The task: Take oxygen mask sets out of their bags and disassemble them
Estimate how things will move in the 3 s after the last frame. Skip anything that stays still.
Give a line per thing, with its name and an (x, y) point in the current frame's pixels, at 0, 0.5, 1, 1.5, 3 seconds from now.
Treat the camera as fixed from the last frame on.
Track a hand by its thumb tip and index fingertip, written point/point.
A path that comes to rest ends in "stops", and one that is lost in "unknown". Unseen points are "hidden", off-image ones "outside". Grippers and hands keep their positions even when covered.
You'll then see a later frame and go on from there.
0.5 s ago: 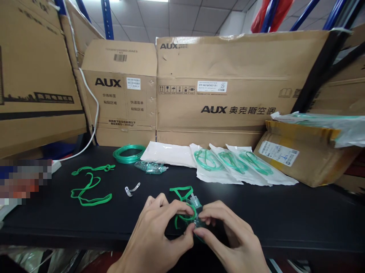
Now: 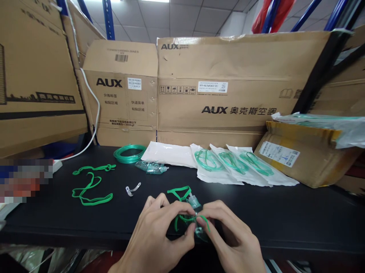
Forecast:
clear green oxygen mask: (196, 215) (195, 216) (202, 209) (207, 208) (231, 208)
green elastic strap: (181, 200) (178, 215) (184, 216) (186, 205) (200, 230)
left hand: (185, 220)/(194, 213) (181, 216)/(187, 213) (186, 220)/(197, 199) (188, 213)/(191, 211) (186, 253)/(178, 251)
right hand: (200, 217)/(199, 224) (239, 211)/(241, 224) (199, 215)/(196, 202) (202, 212)/(202, 197) (225, 205)/(221, 194)

